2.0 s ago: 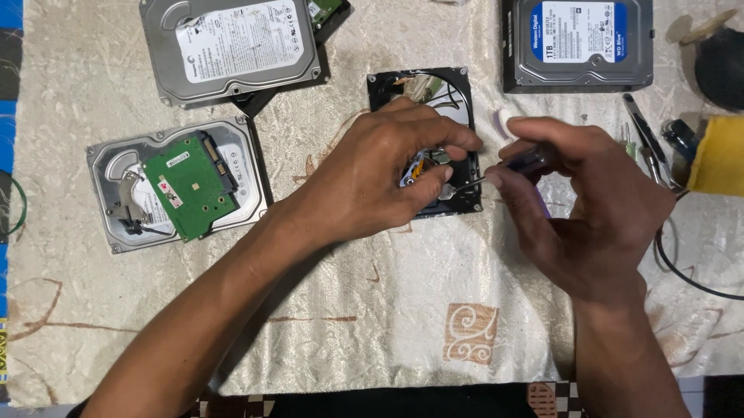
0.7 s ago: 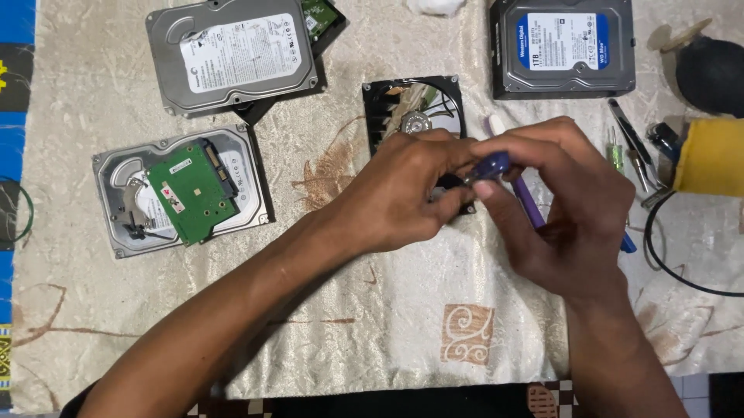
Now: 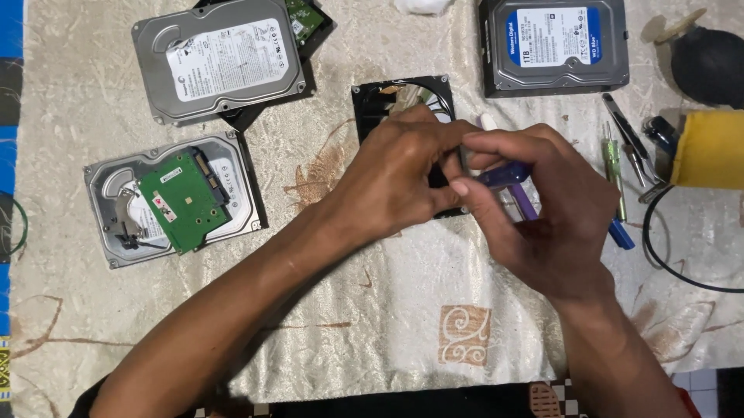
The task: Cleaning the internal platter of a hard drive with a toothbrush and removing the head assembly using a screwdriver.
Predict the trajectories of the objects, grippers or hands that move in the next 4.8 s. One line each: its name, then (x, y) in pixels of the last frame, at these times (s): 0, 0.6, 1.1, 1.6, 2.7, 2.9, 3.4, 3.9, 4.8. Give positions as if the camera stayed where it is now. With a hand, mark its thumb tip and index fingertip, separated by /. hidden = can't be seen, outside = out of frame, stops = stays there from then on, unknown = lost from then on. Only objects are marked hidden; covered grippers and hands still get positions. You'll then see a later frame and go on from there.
dark blue-handled long screwdriver: (493, 178) (538, 173) (692, 126) outside outside outside (506, 185) (474, 185) (457, 204)
left hand: (471, 194)/(473, 156) (439, 187)/(473, 167) (453, 191)/(415, 221) (547, 129)/(560, 121) (438, 129)/(445, 103) (428, 174)/(430, 156) (416, 222)/(420, 179) (407, 224)/(417, 179) (425, 200)/(437, 170)
right hand: (454, 173)/(480, 142) (509, 154)/(539, 128) (736, 92)/outside outside outside outside (502, 184)/(527, 163) (464, 186)/(475, 172) (460, 212)/(437, 192)

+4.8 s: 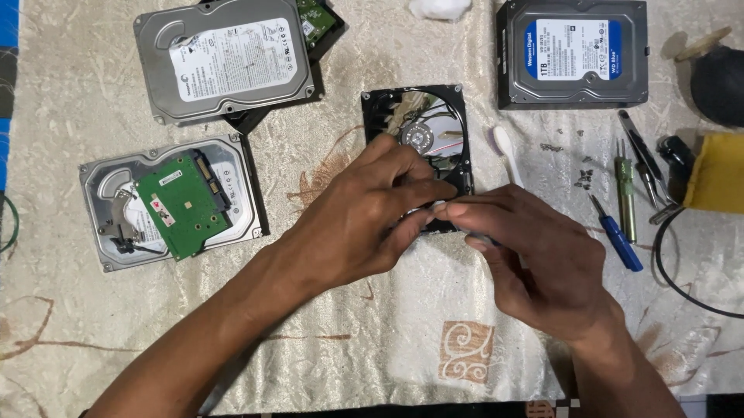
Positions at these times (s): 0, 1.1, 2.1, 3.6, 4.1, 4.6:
dark blue-handled long screwdriver: (474, 228) (472, 212) (457, 209) outside outside outside
left hand: (437, 217)/(452, 187) (449, 215)/(454, 204) (453, 220)/(464, 183) (500, 215)/(492, 201) (573, 136)/(555, 128) (558, 101)/(550, 101)
right hand: (477, 236)/(454, 213) (459, 221)/(483, 177) (453, 219)/(458, 180) outside outside (736, 144)/outside

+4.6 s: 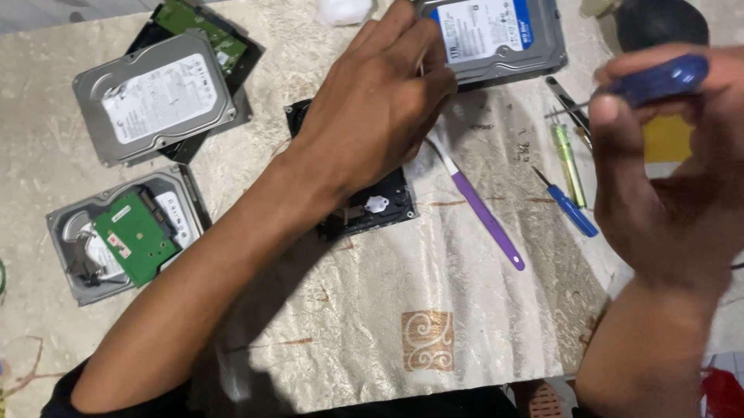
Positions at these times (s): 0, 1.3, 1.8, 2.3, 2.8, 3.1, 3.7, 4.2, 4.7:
dark blue-handled long screwdriver: (622, 91) hidden hidden hidden hidden hidden hidden hidden (468, 249)
hard drive head assembly with orange ribbon: hidden (321, 198) (324, 200) (321, 199) (336, 180) (342, 176) (343, 182) (340, 182) (348, 175)
left hand: (442, 85)/(432, 86) (327, 245)/(300, 178) (332, 242)/(304, 179) (333, 229)/(303, 191) (338, 203)/(319, 207) (353, 206)/(320, 198) (332, 206)/(322, 199) (335, 198)/(325, 192) (343, 200)/(332, 167)
right hand: (597, 97)/(625, 82) (361, 207)/(367, 187) (359, 202)/(362, 189) (356, 204)/(375, 194) (363, 211)/(366, 182) (368, 213)/(368, 187) (362, 218)/(360, 185) (370, 204)/(368, 188) (374, 195)/(372, 181)

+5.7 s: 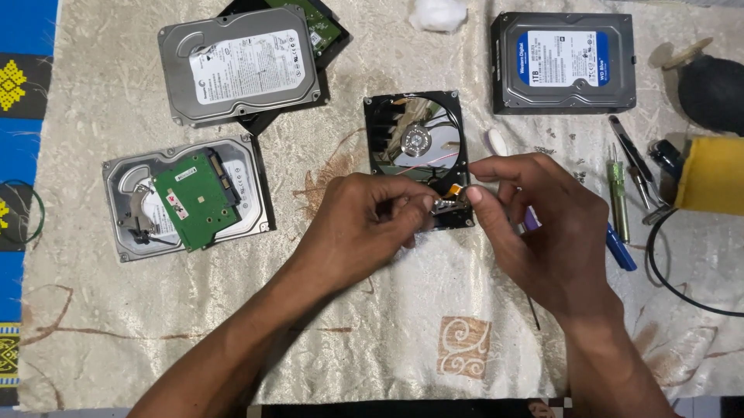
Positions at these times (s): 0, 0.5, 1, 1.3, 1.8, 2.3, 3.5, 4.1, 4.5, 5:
purple and white toothbrush: (524, 206) (524, 206) (524, 206) (524, 206) (524, 206) (524, 206) (517, 165) (456, 222) (455, 197) (473, 192)
hard drive head assembly with orange ribbon: (444, 204) (445, 204) (448, 202) (447, 202) (448, 197) (447, 199) (447, 195) (434, 183) stops
left hand: (430, 208)/(439, 206) (431, 200)/(450, 196) (433, 203)/(446, 201) (432, 203)/(445, 201) (429, 198)/(440, 203) (430, 206)/(437, 197) (430, 191)/(444, 199) (413, 183)/(431, 180) stops
right hand: (476, 187)/(477, 173) (492, 189)/(498, 201) (491, 187)/(499, 202) (491, 188)/(499, 201) (552, 159)/(552, 169) (677, 226)/(674, 231) (522, 187)/(537, 180) (476, 243)/(473, 234) (480, 219)/(474, 221) (483, 223)/(479, 220)

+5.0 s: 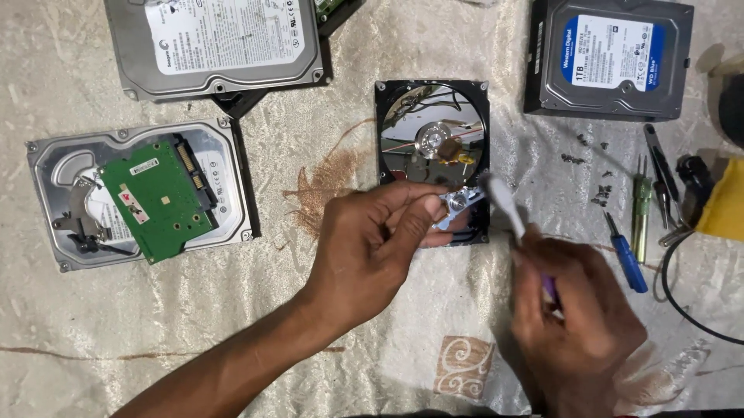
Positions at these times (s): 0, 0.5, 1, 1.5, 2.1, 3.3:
purple and white toothbrush: (532, 251) (528, 261) (538, 261) (537, 265) (653, 216) (603, 240)
hard drive head assembly with orange ribbon: (458, 202) (456, 200) (459, 202) (458, 200) (485, 219) (486, 228)
left hand: (435, 208)/(451, 199) (442, 210)/(457, 195) (441, 209)/(458, 194) (440, 211)/(454, 195) (447, 240)/(472, 210) (473, 250)/(483, 211)
right hand: (511, 256)/(507, 252) (513, 256)/(518, 260) (511, 256)/(519, 249) (521, 257)/(527, 259) (568, 222)/(568, 188) (522, 235)/(521, 215)

